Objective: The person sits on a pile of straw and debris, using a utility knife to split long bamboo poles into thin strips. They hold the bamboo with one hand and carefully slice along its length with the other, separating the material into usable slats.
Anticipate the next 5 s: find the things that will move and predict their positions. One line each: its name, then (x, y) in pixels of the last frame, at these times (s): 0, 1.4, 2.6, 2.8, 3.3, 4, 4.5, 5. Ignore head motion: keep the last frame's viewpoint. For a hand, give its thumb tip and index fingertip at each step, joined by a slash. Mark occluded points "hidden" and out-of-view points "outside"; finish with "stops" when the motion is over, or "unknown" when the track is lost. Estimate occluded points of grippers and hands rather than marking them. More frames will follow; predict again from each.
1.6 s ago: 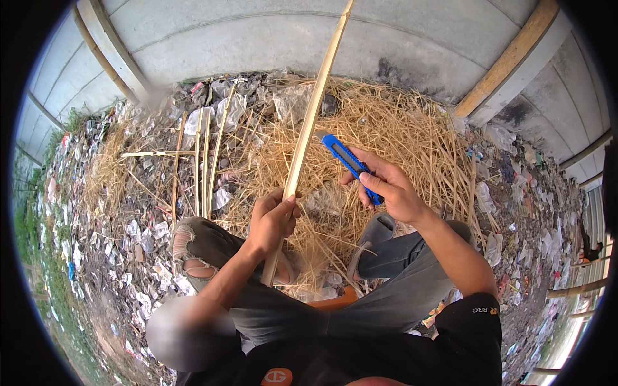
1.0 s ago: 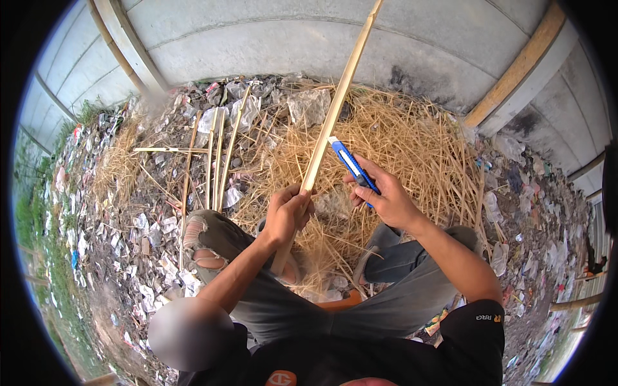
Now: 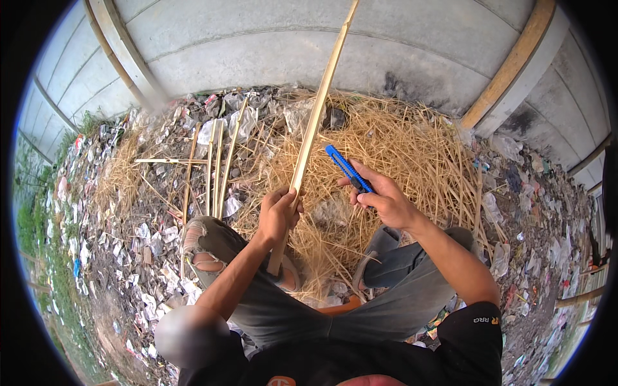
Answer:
long bamboo slat: (309, 140) (310, 141) (366, 156) (365, 156) (331, 151) (331, 154) (354, 154) (340, 138)
blue utility knife: (351, 173) (351, 177) (382, 158) (372, 158) (345, 202) (353, 154) (405, 144) (345, 185)
left hand: (292, 189)/(303, 195) (293, 189)/(303, 194) (337, 209)/(338, 206) (338, 211)/(336, 209) (322, 195)/(325, 191) (331, 201)/(329, 203) (330, 225)/(329, 209) (337, 192)/(335, 192)
right hand: (360, 192)/(349, 160) (363, 187)/(348, 161) (353, 175)/(368, 173) (364, 165)/(365, 179) (345, 209)/(359, 212) (359, 161)/(367, 169) (394, 156)/(405, 169) (358, 195)/(366, 195)

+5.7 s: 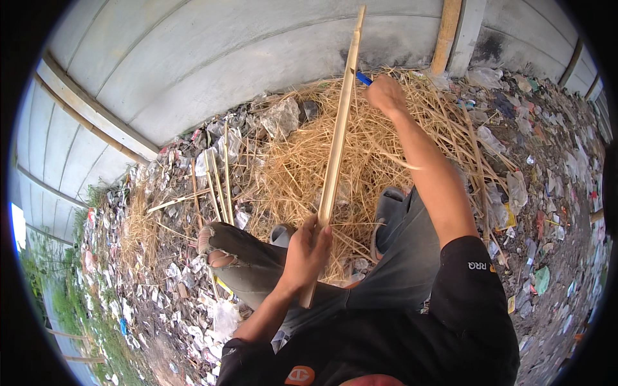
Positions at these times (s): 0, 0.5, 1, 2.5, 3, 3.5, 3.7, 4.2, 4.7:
long bamboo slat: (336, 154) (326, 172) (313, 168) (278, 134) (422, 157) (255, 123) (262, 124) (398, 138) (246, 130)
blue utility knife: (365, 79) (382, 74) (404, 50) (303, 158) (350, 98) (318, 133) (302, 154) (337, 100) (313, 148)
left hand: (329, 228)/(328, 224) (292, 280)/(297, 273) (279, 278)/(287, 272) (295, 196)/(295, 197) (364, 255)/(357, 234) (273, 171)/(264, 163) (279, 172)/(272, 165) (361, 231)/(353, 213) (258, 169)/(260, 148)
right hand: (372, 93)/(373, 98) (386, 84)/(390, 88) (389, 54)/(396, 63) (322, 167)/(327, 167) (352, 113)/(355, 117) (326, 142)/(331, 144) (320, 163)/(323, 161) (343, 114)/(346, 116) (323, 160)/(329, 162)

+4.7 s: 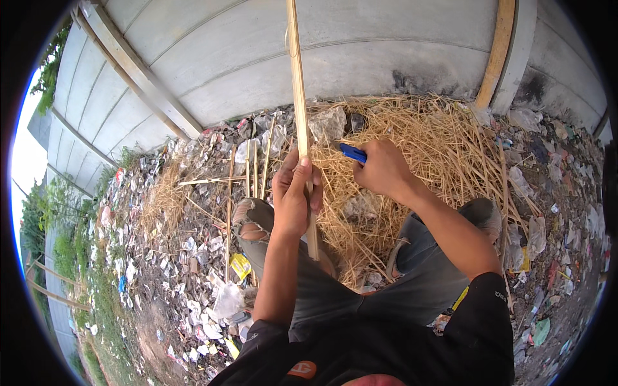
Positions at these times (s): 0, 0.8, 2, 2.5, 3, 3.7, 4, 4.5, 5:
long bamboo slat: (301, 124) (326, 135) (319, 172) (312, 151) (333, 174) (367, 201) (354, 195) (359, 195) (363, 195)
blue utility knife: (355, 153) (345, 166) (382, 121) (330, 194) (356, 148) (421, 115) (412, 114) (420, 100) (433, 93)
left hand: (306, 159)/(310, 143) (334, 179)/(335, 181) (306, 247)/(308, 238) (314, 208)/(307, 201) (329, 237)/(323, 229) (314, 304)/(318, 290) (305, 296)/(312, 284) (309, 298)/(308, 280) (303, 300)/(304, 285)
right hand: (363, 166)/(368, 168) (360, 173)/(364, 171) (389, 137)/(393, 140) (344, 203)/(349, 199) (365, 162)/(369, 163) (415, 126)/(419, 134) (407, 128)/(414, 130) (405, 97)/(414, 90) (421, 95)/(425, 98)

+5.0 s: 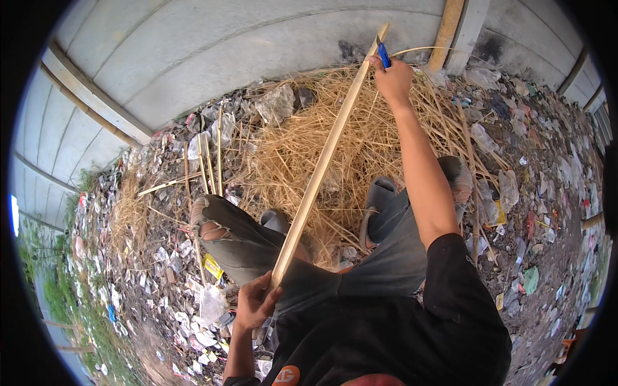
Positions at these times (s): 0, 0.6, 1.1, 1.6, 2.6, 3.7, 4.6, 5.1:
long bamboo slat: (321, 170) (289, 169) (245, 142) (250, 150) (252, 142) (338, 187) (300, 177) (314, 179)
blue utility knife: (384, 56) (377, 65) (277, 175) (277, 179) (281, 168) (385, 91) (345, 97) (363, 78)
left hand: (280, 291)/(278, 274) (276, 265)/(283, 255) (251, 188)/(263, 182) (269, 199)/(275, 202) (256, 177)/(264, 165) (307, 286)/(306, 270) (269, 274)/(276, 262) (275, 297)/(285, 284)
right hand: (371, 59)/(377, 62) (360, 78)/(373, 87) (293, 185)/(300, 184) (293, 171)/(301, 173) (296, 178)/(300, 173) (382, 97)/(387, 104) (350, 111)/(354, 111) (360, 92)/(364, 95)

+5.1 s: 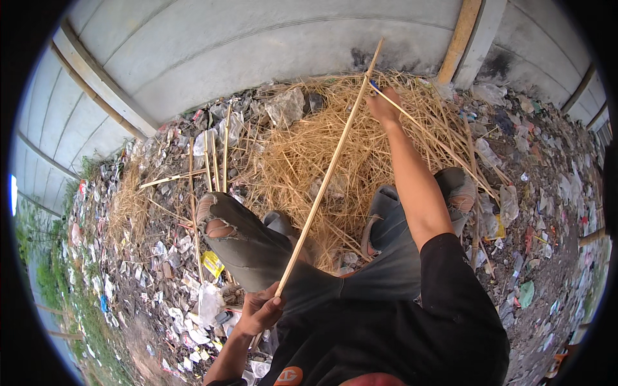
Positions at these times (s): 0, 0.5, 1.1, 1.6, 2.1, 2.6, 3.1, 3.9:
long bamboo slat: (324, 183) (309, 177) (329, 181) (332, 198) (295, 169) (296, 145) (313, 164) (267, 152)
blue utility knife: (376, 87) (383, 73) (400, 64) (441, 63) (363, 108) (315, 177) (356, 113) (301, 182)
left hand: (278, 299)/(289, 286) (261, 298)/(273, 286) (266, 303)/(276, 300) (263, 309)/(272, 302) (289, 242)/(293, 233) (306, 196)/(306, 190) (308, 239)/(305, 222) (281, 204)/(281, 190)
right hand: (372, 100)/(375, 104) (370, 82)/(373, 79) (381, 69)/(375, 69) (438, 45)/(432, 52) (360, 123)/(370, 127) (329, 174)/(335, 177) (364, 129)/(369, 130) (314, 184)/(320, 185)

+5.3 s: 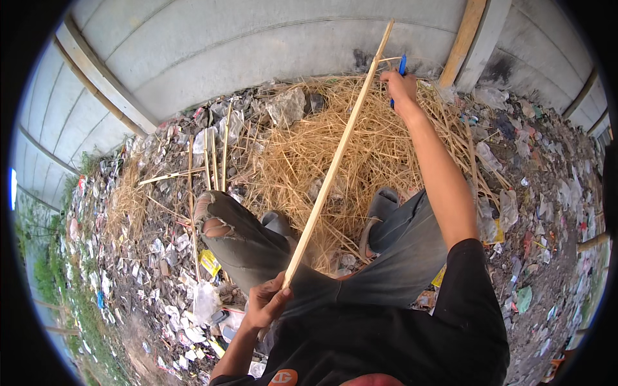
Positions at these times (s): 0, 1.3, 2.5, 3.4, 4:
long bamboo slat: (333, 169) (309, 183) (319, 177) (322, 162) (273, 141)
blue utility knife: (400, 77) (398, 82) (403, 74) (377, 89) (301, 171)
left hand: (288, 290)/(294, 282) (249, 305)/(250, 289) (266, 295)/(266, 289) (303, 248)/(302, 242) (283, 188)/(281, 195)
right hand: (384, 75)/(383, 77) (382, 78)/(387, 86) (388, 57)/(381, 63) (350, 82)/(350, 98) (307, 179)/(319, 180)

